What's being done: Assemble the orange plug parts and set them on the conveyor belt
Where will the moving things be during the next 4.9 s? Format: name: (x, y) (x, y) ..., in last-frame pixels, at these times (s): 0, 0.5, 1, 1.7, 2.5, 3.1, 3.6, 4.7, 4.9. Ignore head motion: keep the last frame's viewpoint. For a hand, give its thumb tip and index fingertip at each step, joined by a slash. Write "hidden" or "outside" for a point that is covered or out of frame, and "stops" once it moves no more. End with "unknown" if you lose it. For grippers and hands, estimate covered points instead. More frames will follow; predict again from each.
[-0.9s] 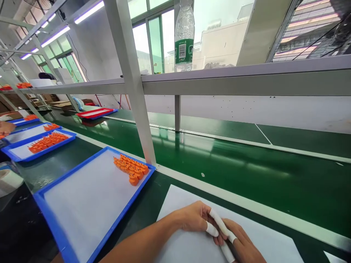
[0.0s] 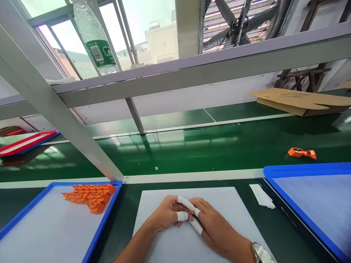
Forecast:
orange plastic plug: (302, 153) (302, 153) (302, 153) (302, 153) (302, 153) (302, 153) (289, 165) (175, 251) (172, 240)
left hand: (192, 218)/(195, 212) (193, 214)/(195, 208) (193, 221)/(195, 207) (192, 212)/(193, 203) (195, 203)/(193, 194) (229, 164)/(224, 152) (242, 165)/(235, 158) (180, 224)/(184, 218) (179, 221)/(181, 214)
right hand: (203, 223)/(190, 220) (204, 224)/(190, 221) (203, 223)/(189, 219) (205, 220)/(190, 214) (201, 217)/(194, 210) (199, 218)/(198, 211) (199, 216)/(197, 210) (190, 220)/(183, 216) (188, 226)/(183, 218)

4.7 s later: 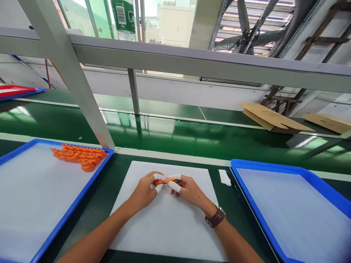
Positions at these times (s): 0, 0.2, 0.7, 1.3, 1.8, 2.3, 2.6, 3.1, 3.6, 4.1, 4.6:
orange plastic plug: (166, 182) (164, 180) (168, 178) (174, 176) (174, 177) (174, 176) (174, 177) (174, 178) (171, 176) (169, 171) (170, 179)
left hand: (163, 184)/(166, 181) (162, 183)/(164, 178) (165, 183)/(165, 177) (166, 186)/(169, 177) (165, 185)/(171, 177) (165, 184)/(168, 184) (166, 185)/(171, 182) (167, 186)/(171, 179) (167, 185)/(171, 174) (166, 180)/(168, 170) (168, 186)/(172, 176)
right hand: (171, 181)/(166, 179) (169, 185)/(166, 181) (171, 186)/(169, 179) (175, 183)/(173, 179) (174, 185)/(172, 181) (173, 184)/(172, 182) (174, 186)/(172, 182) (173, 183)/(173, 182) (176, 178)/(172, 176) (176, 179)/(173, 172) (176, 184)/(171, 175)

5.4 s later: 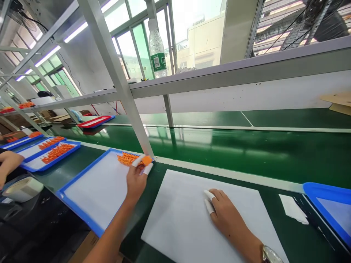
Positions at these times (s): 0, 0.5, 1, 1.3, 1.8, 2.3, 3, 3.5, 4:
orange plastic plug: (146, 160) (127, 168) (132, 169) hidden hidden hidden hidden hidden hidden
left hand: (149, 165)/(142, 155) (130, 168)/(128, 168) (119, 164)/(115, 160) (148, 165)/(144, 156) (210, 181)/(214, 179) (206, 185)/(215, 180) (209, 186)/(215, 178) (212, 187)/(216, 182) (211, 189)/(212, 189)
right hand: (220, 209)/(207, 203) (218, 209)/(208, 203) (219, 210)/(209, 205) (221, 211)/(208, 203) (215, 204)/(208, 200) (217, 202)/(207, 194) (218, 192)/(212, 190) (219, 197)/(210, 189) (217, 206)/(208, 197)

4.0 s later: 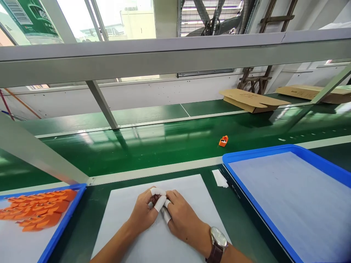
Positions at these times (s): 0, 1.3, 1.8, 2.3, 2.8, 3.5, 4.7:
orange plastic plug: (223, 142) (223, 142) (223, 142) (209, 145) (221, 165) outside (143, 218)
left hand: (163, 200)/(165, 199) (163, 195)/(166, 186) (167, 179)/(166, 181) (195, 152)/(188, 144) (187, 168)/(182, 157) (141, 215)/(146, 204) (151, 220)/(153, 208)
right hand: (172, 214)/(162, 210) (172, 197)/(168, 199) (173, 198)/(172, 204) (173, 200)/(173, 204) (173, 202)/(170, 205) (153, 217)/(147, 210) (159, 218)/(153, 212)

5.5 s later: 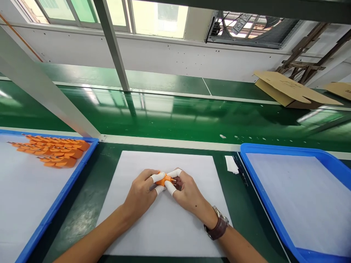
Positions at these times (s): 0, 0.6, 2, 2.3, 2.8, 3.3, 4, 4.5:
orange plastic plug: (164, 180) (163, 180) outside (15, 175) (34, 171) hidden hidden hidden
left hand: (160, 182)/(165, 175) (161, 184)/(165, 173) (8, 167)/outside (34, 173)/(30, 170) (16, 174)/(7, 163) (153, 181)/(163, 174) (159, 178)/(170, 170) (160, 174)/(166, 170)
right hand: (168, 182)/(166, 180) (173, 173)/(167, 179) (164, 193)/(157, 185) (163, 193)/(157, 187) (163, 192)/(156, 187) (167, 188)/(159, 188) (166, 187)/(160, 189) (162, 190)/(156, 188)

